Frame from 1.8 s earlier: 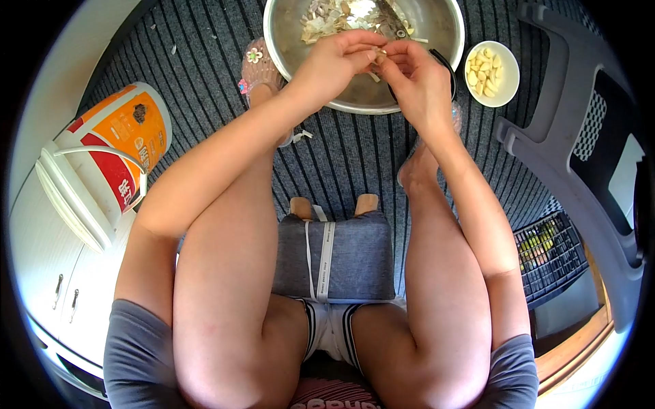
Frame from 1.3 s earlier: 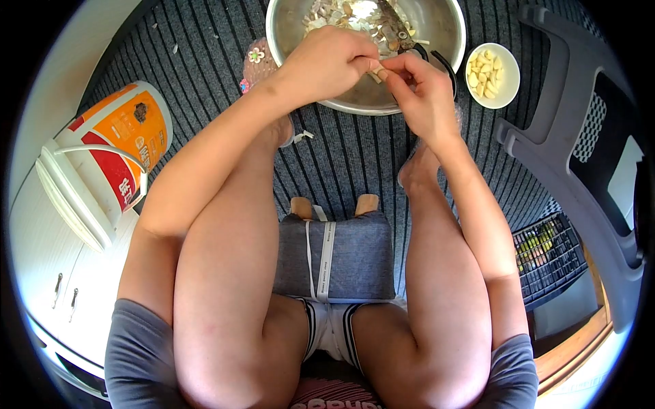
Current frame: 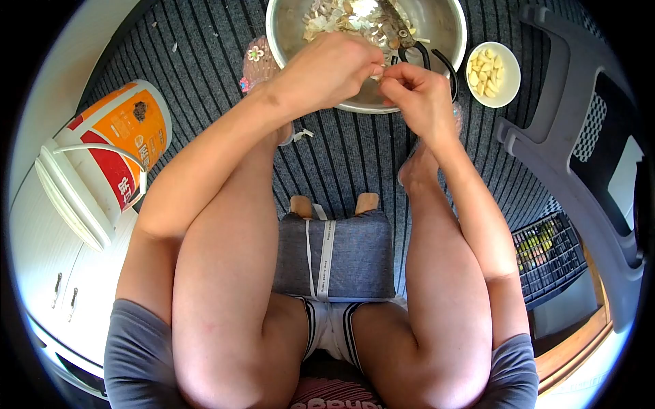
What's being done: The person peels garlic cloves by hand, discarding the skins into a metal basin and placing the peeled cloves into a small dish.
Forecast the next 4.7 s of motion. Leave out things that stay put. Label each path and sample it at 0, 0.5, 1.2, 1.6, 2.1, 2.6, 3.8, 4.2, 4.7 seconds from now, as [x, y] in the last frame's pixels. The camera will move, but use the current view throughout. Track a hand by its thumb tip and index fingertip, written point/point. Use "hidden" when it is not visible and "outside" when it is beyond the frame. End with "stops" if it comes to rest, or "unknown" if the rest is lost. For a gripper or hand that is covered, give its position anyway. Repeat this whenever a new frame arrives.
small garlic clove: [379, 72] [376, 62] [379, 59] [368, 54] [377, 54] [379, 59] [378, 61] [379, 58] [372, 49]
left hand: [378, 70]/[378, 58] [372, 58]/[383, 52] [372, 53]/[381, 56] [361, 50]/[368, 52] [375, 62]/[379, 45] [373, 59]/[375, 56] [368, 62]/[369, 60] [370, 60]/[372, 58] [360, 48]/[371, 48]
right hand: [386, 81]/[384, 79] [390, 71]/[385, 80] [388, 65]/[391, 66] [387, 64]/[388, 62] [386, 60]/[380, 60] [386, 66]/[384, 66] [392, 54]/[386, 60] [388, 52]/[385, 62] [395, 48]/[383, 58]

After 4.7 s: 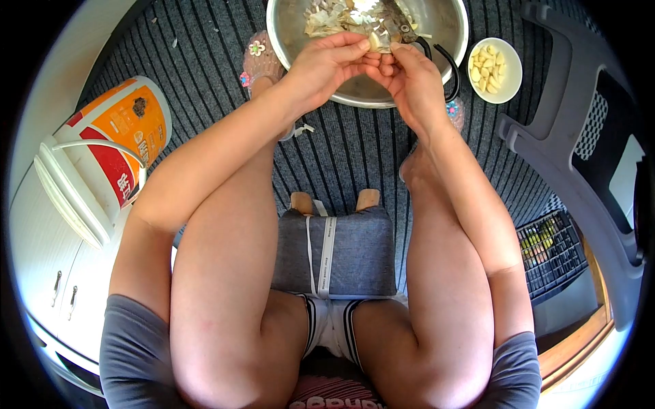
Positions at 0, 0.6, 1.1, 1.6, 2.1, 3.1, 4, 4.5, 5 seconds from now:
small garlic clove: [375, 43] [380, 47] [381, 50] [380, 52] [380, 52] [403, 51] hidden hidden hidden
left hand: [363, 42]/[373, 43] [370, 48]/[374, 47] [365, 47]/[371, 50] [366, 42]/[368, 41] [374, 44]/[378, 47] [367, 44]/[368, 39] [355, 64]/[354, 55] [332, 43]/[341, 26] [358, 39]/[357, 32]
right hand: [398, 43]/[385, 53] [387, 50]/[382, 53] [390, 52]/[382, 49] [392, 49]/[381, 47] [390, 52]/[393, 39] [415, 51]/[406, 43] [435, 48]/[435, 37] [376, 59]/[377, 51] [364, 50]/[369, 28]

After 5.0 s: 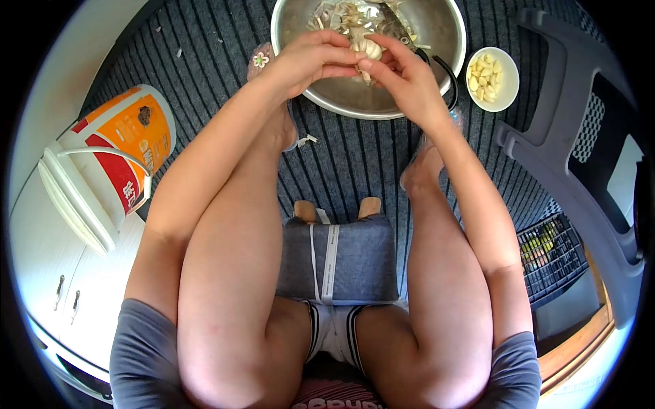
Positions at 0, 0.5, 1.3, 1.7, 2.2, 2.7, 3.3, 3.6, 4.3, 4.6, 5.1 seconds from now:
partial garlic bulb: [366, 49] [372, 55] [371, 59] [388, 68] [377, 77] [390, 69] [371, 75] hidden hidden hidden hidden
left hand: [359, 52]/[358, 45] [377, 66]/[375, 43] [360, 54]/[367, 43] [337, 61]/[344, 52] [339, 34]/[346, 19] [335, 25]/[342, 11] [372, 67]/[372, 63] [360, 57]/[365, 60] [362, 69]/[361, 66] [364, 66]/[365, 63] [361, 77]/[363, 68]
right hand: [364, 64]/[369, 41] [377, 54]/[376, 66] [377, 69]/[374, 56] [383, 73]/[384, 61] [369, 88]/[379, 84] [383, 71]/[389, 57] [371, 77]/[375, 73] [379, 67]/[376, 63] [364, 83]/[376, 79] [366, 82]/[375, 72] [367, 88]/[375, 76]

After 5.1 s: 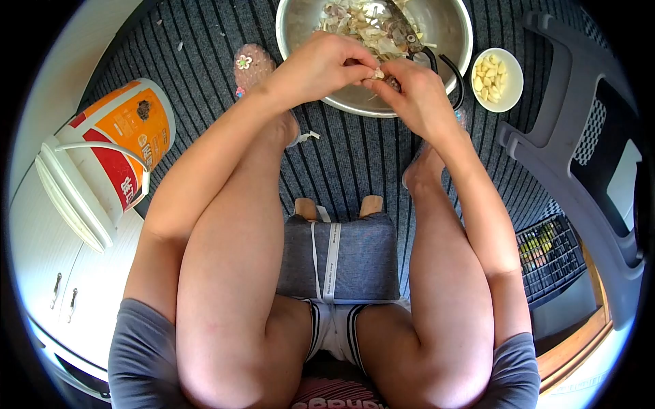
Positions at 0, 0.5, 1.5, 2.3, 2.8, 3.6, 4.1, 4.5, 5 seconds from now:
plump garlic clove: [378, 74] [384, 76] [385, 70] [391, 58] [391, 62] [401, 57] [391, 60] stops
left hand: [369, 74]/[372, 66] [377, 77]/[376, 71] [377, 63]/[381, 54] [380, 60]/[383, 61] [384, 62]/[378, 55] [385, 52]/[386, 55] [379, 54]/[380, 54] [385, 53]/[387, 53] [377, 53]/[383, 52]
right hand: [375, 86]/[383, 73] [380, 84]/[385, 73] [378, 80]/[384, 73] [389, 67]/[390, 47] [388, 71]/[392, 58] [393, 67]/[396, 46] [389, 71]/[393, 54] [394, 65]/[389, 53] [403, 56]/[388, 57]

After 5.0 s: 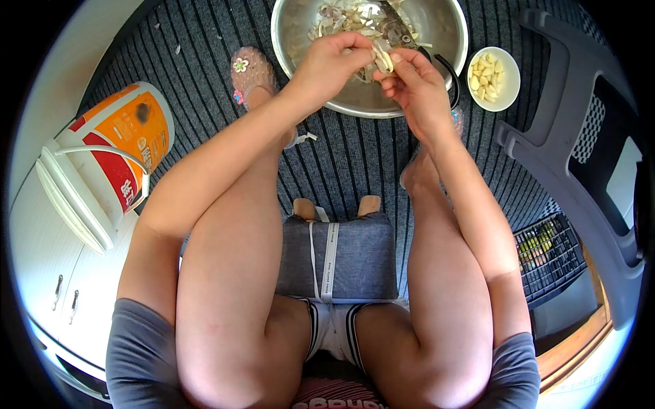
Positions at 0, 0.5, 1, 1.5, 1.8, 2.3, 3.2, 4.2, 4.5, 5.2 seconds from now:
plump garlic clove: [384, 60] [383, 62] [383, 62] [384, 65] [386, 61] [398, 52] [466, 55] hidden hidden hidden
left hand: [371, 53]/[376, 53] [374, 54]/[374, 52] [375, 55]/[377, 54] [381, 60]/[373, 59] [376, 54]/[370, 56] [376, 55]/[374, 48] [349, 42]/[359, 60] [367, 65]/[366, 57] [370, 67]/[373, 59] [367, 66]/[372, 63]
right hand: [397, 57]/[382, 57] [394, 62]/[387, 52] [395, 60]/[389, 53] [385, 70]/[388, 59] [385, 66]/[384, 52] [408, 58]/[405, 48] [469, 61]/[463, 51] [383, 73]/[388, 63] [382, 77]/[390, 69] [378, 77]/[386, 70]

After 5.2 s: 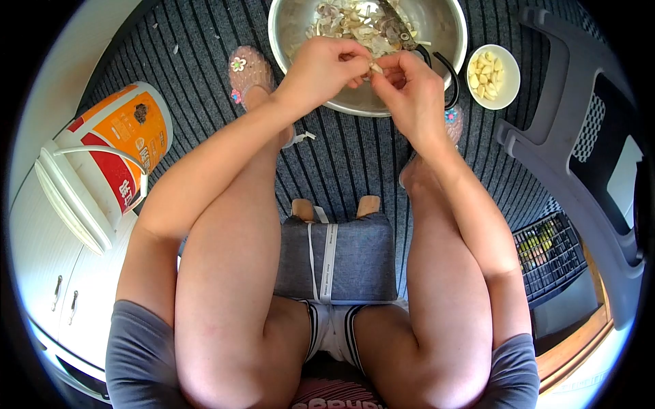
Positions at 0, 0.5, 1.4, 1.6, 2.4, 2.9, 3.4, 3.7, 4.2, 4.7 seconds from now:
slender garlic clove: [376, 67] [378, 66] [392, 53] [385, 57] [382, 55] [379, 59] [379, 60] [383, 62] [374, 62] [389, 51]
left hand: [365, 64]/[370, 61] [366, 62]/[367, 54] [372, 66]/[371, 69] [369, 58]/[373, 59] [371, 54]/[373, 52] [368, 56]/[367, 56] [366, 58]/[365, 59] [373, 57]/[368, 55] [368, 53]/[360, 57] [355, 53]/[353, 60]
right hand: [376, 75]/[384, 68] [381, 73]/[386, 65] [391, 57]/[389, 47] [385, 65]/[387, 52] [387, 60]/[380, 55] [382, 64]/[377, 61] [388, 59]/[375, 62] [381, 66]/[377, 66] [380, 63]/[370, 65] [394, 56]/[386, 49]

